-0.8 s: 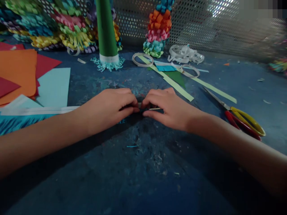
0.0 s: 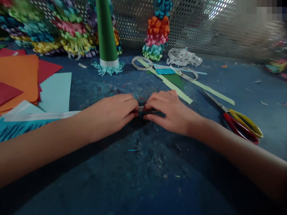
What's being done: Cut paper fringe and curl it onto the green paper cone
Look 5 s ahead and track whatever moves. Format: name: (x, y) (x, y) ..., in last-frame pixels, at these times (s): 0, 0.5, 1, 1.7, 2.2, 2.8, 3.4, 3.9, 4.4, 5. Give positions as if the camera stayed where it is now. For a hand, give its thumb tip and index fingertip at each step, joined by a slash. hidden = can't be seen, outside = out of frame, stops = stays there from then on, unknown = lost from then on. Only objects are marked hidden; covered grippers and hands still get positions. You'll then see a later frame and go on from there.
blue fringed paper strip with white edge: (52, 118) (48, 119) (57, 117) (77, 128) (49, 126) (52, 123) (44, 124) (37, 123) (46, 124) (52, 124)
thin wooden stick: (143, 111) (143, 111) (154, 110) (192, 89) (131, 121) (131, 119) (125, 123) (123, 123) (128, 121) (129, 120)
left hand: (135, 114)/(133, 116) (136, 111)/(133, 115) (136, 99)/(139, 99) (110, 93)/(118, 94) (117, 135)/(117, 128) (120, 130)/(120, 123) (120, 124)/(116, 128) (122, 129)/(116, 128) (122, 120)/(118, 123) (123, 123)/(122, 124)
right hand: (146, 113)/(145, 115) (145, 109)/(146, 111) (155, 111)/(156, 113) (219, 93)/(214, 94) (143, 119)/(144, 122) (142, 117)/(141, 119) (130, 125)/(131, 124) (128, 119)/(128, 123) (128, 124)/(127, 124) (130, 117)/(130, 123)

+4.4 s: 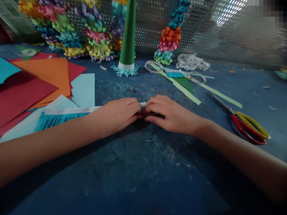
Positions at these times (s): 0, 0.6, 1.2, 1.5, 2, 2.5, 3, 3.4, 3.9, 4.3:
blue fringed paper strip with white edge: (81, 113) (85, 114) (83, 113) (78, 113) (75, 113) (73, 113) (73, 113) (77, 113) (75, 113) (75, 113)
left hand: (138, 115)/(134, 117) (140, 117)/(138, 118) (136, 112)/(135, 117) (141, 116)/(135, 116) (136, 114)/(136, 115) (136, 113)/(134, 116) (137, 118)/(133, 116) (142, 119)/(136, 116) (138, 112)/(138, 112) (138, 112)/(136, 114)
right hand: (145, 118)/(143, 119) (146, 112)/(145, 118) (144, 113)/(144, 117) (144, 112)/(145, 116) (143, 111)/(145, 117) (145, 112)/(144, 115) (145, 108)/(143, 114) (148, 109)/(146, 115) (146, 109)/(147, 115) (149, 110)/(147, 114)

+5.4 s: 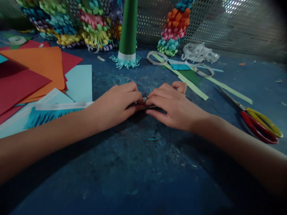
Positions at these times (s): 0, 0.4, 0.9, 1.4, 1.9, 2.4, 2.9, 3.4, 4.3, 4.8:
blue fringed paper strip with white edge: (74, 109) (74, 110) (72, 108) (74, 109) (65, 107) (61, 107) (66, 109) (64, 108) (65, 107) (64, 112)
left hand: (140, 105)/(138, 109) (136, 106)/(136, 108) (139, 107)/(137, 108) (139, 108)/(137, 109) (139, 104)/(138, 107) (136, 104)/(136, 106) (135, 110)/(132, 111) (137, 107)/(135, 108) (138, 104)/(133, 106) (140, 106)/(135, 105)
right hand: (148, 108)/(147, 110) (149, 104)/(147, 108) (150, 103)/(147, 108) (150, 103)/(148, 108) (148, 104)/(147, 106) (149, 102)/(147, 106) (148, 101)/(145, 107) (146, 102)/(146, 105) (145, 102)/(144, 104) (146, 103)/(147, 103)

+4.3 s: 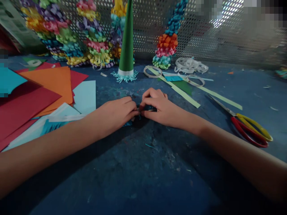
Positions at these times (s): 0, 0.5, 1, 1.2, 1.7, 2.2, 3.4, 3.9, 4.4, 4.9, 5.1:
blue fringed paper strip with white edge: (74, 119) (73, 123) (70, 125) (69, 125) (114, 129) (113, 131) (111, 128) (111, 124) (117, 124) (105, 128) (105, 129)
thin wooden stick: hidden hidden hidden hidden (153, 109) (160, 107) (151, 116) (164, 94) (155, 95) (136, 122) (148, 105)
left hand: (137, 114)/(132, 115) (138, 116)/(134, 115) (137, 111)/(137, 112) (138, 112)/(137, 115) (138, 111)/(136, 114) (139, 110)/(135, 113) (122, 136)/(116, 127) (126, 126)/(125, 121) (120, 108)/(122, 109) (112, 143)/(106, 147) (118, 133)/(115, 128)
right hand: (143, 112)/(142, 113) (144, 112)/(144, 113) (143, 113)/(145, 114) (144, 112)/(146, 115) (151, 111)/(149, 103) (171, 105)/(169, 109) (180, 114)/(177, 116) (194, 100)/(191, 100) (184, 96)/(181, 97) (167, 112)/(164, 115) (177, 106)/(175, 107)

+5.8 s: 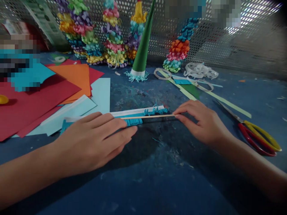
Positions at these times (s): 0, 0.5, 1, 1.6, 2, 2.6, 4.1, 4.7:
blue fringed paper strip with white edge: (119, 117) (112, 119) (88, 120) (87, 121) (88, 120) (86, 120) (86, 120) (83, 120)
thin wooden stick: (147, 117) (144, 121) (137, 124) (140, 121) (138, 121) hidden hidden hidden
left hand: (125, 136)/(135, 129) (131, 129)/(130, 125) (132, 125)/(129, 127) (133, 123)/(131, 125) (136, 122)/(132, 123) (133, 123)/(131, 125) (133, 120)/(131, 124) (134, 117)/(131, 120)
right hand: (176, 114)/(173, 117) (164, 117)/(161, 120) (142, 126)/(142, 127) (139, 124)/(140, 126) (140, 120)/(140, 124) (139, 121)/(140, 124) (143, 117)/(141, 122) (145, 115)/(142, 122)

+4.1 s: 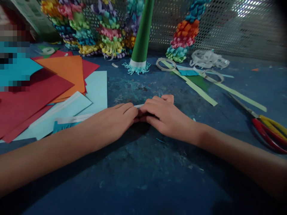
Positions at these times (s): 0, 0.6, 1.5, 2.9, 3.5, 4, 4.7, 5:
blue fringed paper strip with white edge: (78, 121) (76, 121) (76, 122) (71, 120) stops
left hand: (134, 118)/(132, 123) (134, 115)/(132, 119) (137, 115)/(133, 118) (134, 111)/(133, 112) (133, 116)/(133, 116) (134, 116)/(133, 117) stops
right hand: (145, 115)/(142, 121) (147, 112)/(144, 120) (143, 114)/(142, 118) (142, 114)/(144, 117) (140, 115)/(142, 117) (140, 118)/(142, 118) (144, 112)/(141, 118) (142, 114)/(144, 117)

